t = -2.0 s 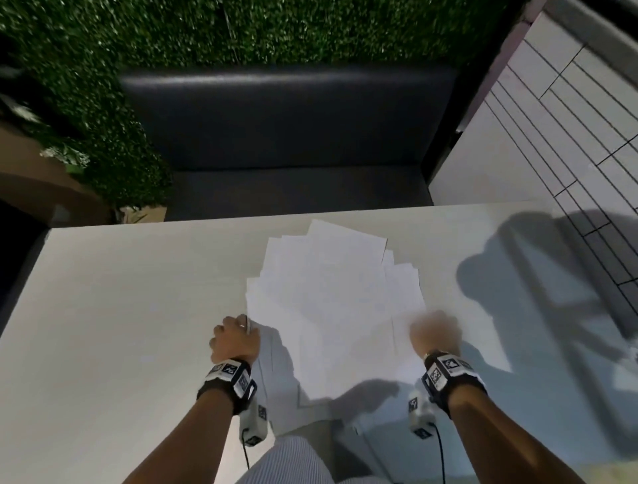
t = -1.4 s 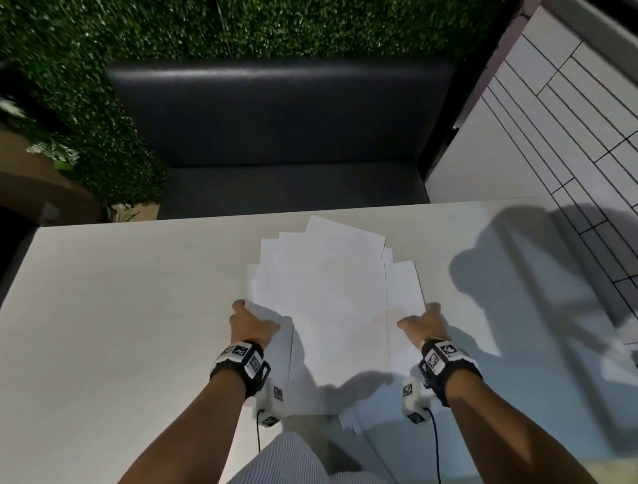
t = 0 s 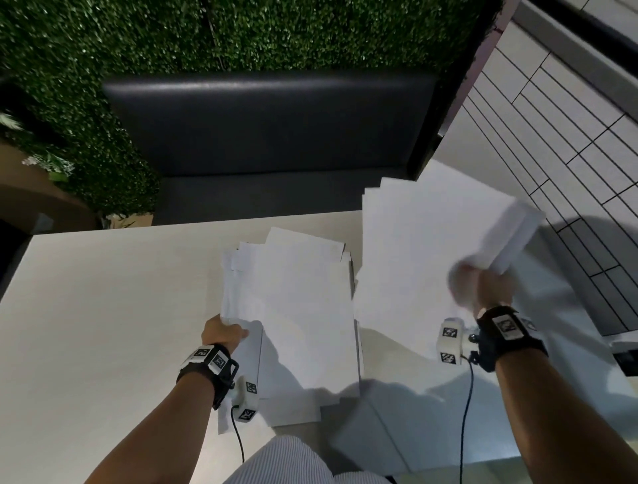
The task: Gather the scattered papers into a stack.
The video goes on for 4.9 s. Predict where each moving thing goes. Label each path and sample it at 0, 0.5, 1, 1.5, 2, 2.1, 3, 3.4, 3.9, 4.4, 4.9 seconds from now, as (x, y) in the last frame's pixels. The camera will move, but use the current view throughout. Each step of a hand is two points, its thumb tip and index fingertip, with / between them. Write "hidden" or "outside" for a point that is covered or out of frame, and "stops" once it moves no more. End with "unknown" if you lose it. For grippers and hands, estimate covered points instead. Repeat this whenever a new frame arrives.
stack of white papers: (294, 324) (283, 333) (312, 323) (310, 321) (308, 325) (305, 327) (314, 326) (326, 199) (332, 226) (333, 246) (333, 252)
small sheaf of white papers: (434, 254) (356, 268) hidden hidden hidden hidden hidden hidden hidden hidden hidden
left hand: (246, 333)/(230, 327) (261, 327)/(259, 330) (266, 339)/(251, 317) (277, 310)/(265, 312) (279, 324)/(269, 317) (281, 332)/(272, 319) (283, 325)/(276, 318) (280, 238)/(271, 219) (289, 256)/(284, 235) (295, 271)/(287, 245) (294, 274)/(289, 250)
right hand: (479, 270)/(482, 267) (397, 260)/(406, 260) (371, 308)/(366, 310) (375, 291)/(369, 302) (361, 314)/(354, 311) (367, 311)/(358, 306) (334, 317)/(351, 317) (352, 239)/(365, 231) (355, 250)/(369, 232) (351, 267)/(360, 250) (348, 266)/(361, 255)

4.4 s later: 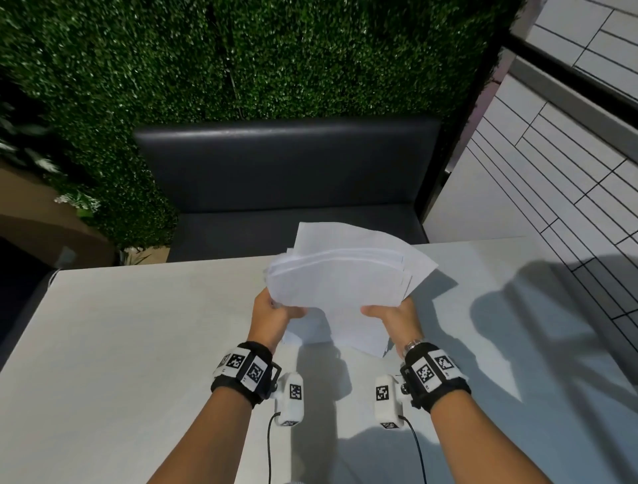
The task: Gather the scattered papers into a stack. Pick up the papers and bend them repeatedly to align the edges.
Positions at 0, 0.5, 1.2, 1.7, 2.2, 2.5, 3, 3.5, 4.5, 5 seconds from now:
stack of white papers: (344, 287) (343, 293) (341, 299) (340, 298) (338, 298) (339, 295) (338, 306) (336, 304) (342, 293) (327, 290)
left hand: (306, 312)/(298, 286) (305, 315)/(300, 291) (310, 314)/(300, 286) (310, 306)/(295, 275) (304, 320)/(298, 296) (314, 299)/(296, 275) (281, 267)/(287, 275) (306, 309)/(300, 289) (305, 314)/(305, 294) (292, 312)/(298, 289)
right hand: (362, 309)/(370, 292) (358, 308)/(371, 296) (368, 314)/(375, 297) (369, 300)/(379, 285) (366, 319)/(368, 299) (359, 295)/(371, 284) (390, 263)/(380, 271) (371, 309)/(373, 286) (365, 294)/(368, 281) (370, 346)/(362, 335)

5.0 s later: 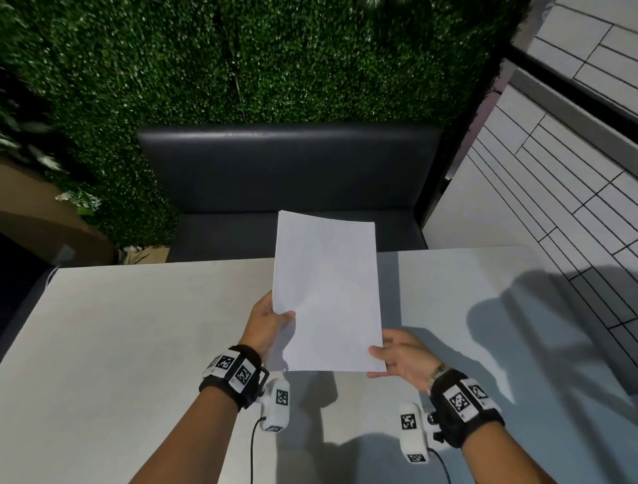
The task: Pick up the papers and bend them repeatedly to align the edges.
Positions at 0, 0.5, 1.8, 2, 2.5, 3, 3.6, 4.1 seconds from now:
stack of white papers: (327, 293) (319, 286) (319, 296) (328, 307) (329, 309) (330, 319) (335, 331) (338, 333)
left hand: (292, 315)/(298, 292) (284, 311)/(288, 286) (277, 314)/(284, 290) (284, 323)/(293, 300) (281, 321)/(292, 298) (280, 323)/(294, 298) (291, 326)/(307, 303) (293, 324)/(311, 303)
right hand: (369, 350)/(361, 339) (366, 349)/(370, 360) (377, 256)/(381, 251) (381, 228)/(398, 242) (399, 229)/(399, 234) (356, 216)/(369, 202) (332, 226)/(335, 225) (345, 213)/(343, 226)

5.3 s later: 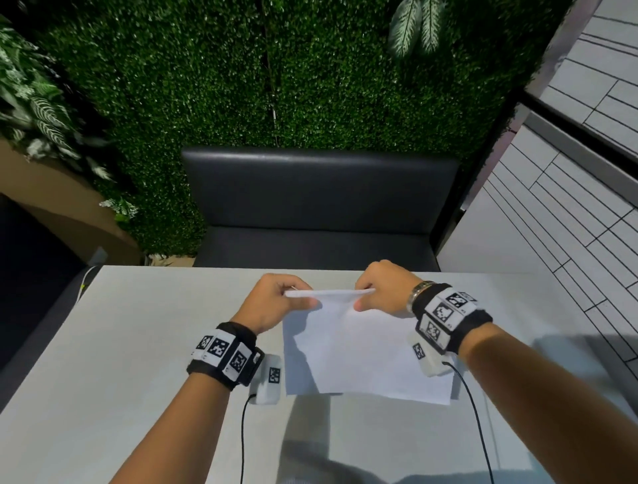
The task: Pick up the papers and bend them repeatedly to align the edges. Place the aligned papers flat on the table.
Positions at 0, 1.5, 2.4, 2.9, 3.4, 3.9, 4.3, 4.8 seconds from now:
stack of white papers: (359, 344) (351, 297) (370, 310) (369, 311) (366, 308) (357, 300) (369, 296) (360, 304)
left hand: (319, 302)/(313, 301) (329, 300)/(323, 286) (344, 303)/(331, 288) (339, 320)/(331, 302) (339, 325)/(334, 304) (331, 295)/(336, 292) (328, 283)/(274, 248) (328, 313)/(320, 303)
right hand: (359, 306)/(380, 302) (386, 285)/(388, 292) (406, 308)/(411, 289) (396, 314)/(403, 298) (391, 325)/(392, 311) (387, 287)/(406, 240) (400, 284)/(408, 276) (391, 313)/(400, 307)

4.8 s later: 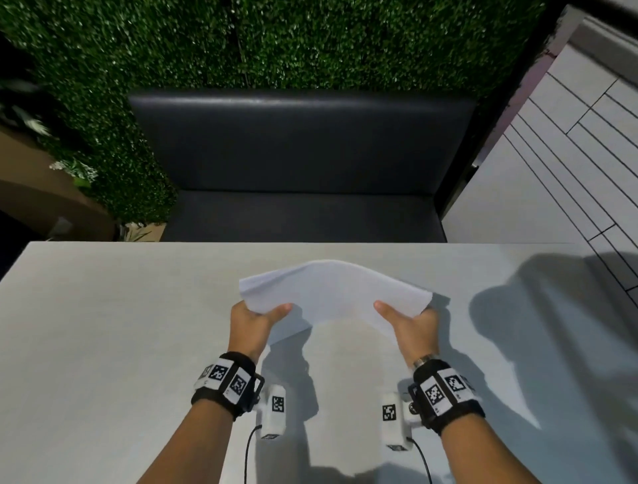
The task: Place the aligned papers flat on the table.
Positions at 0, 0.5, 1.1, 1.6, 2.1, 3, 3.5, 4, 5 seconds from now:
stack of white papers: (336, 292) (336, 334) (339, 344) (340, 318) (341, 295) (329, 284) (324, 311) (327, 309) (318, 413)
left hand: (293, 305)/(281, 292) (282, 345)/(276, 329) (284, 361)/(282, 334) (287, 334)/(274, 334) (287, 312)/(284, 296) (288, 295)/(263, 260) (290, 323)/(285, 303) (287, 318)/(284, 297) (282, 483)/(251, 414)
right hand: (377, 304)/(389, 296) (384, 346)/(398, 327) (382, 361)/(395, 356) (387, 332)/(396, 319) (384, 309)/(393, 298) (371, 290)/(368, 285) (371, 321)/(367, 312) (366, 316)/(369, 295) (352, 462)/(383, 400)

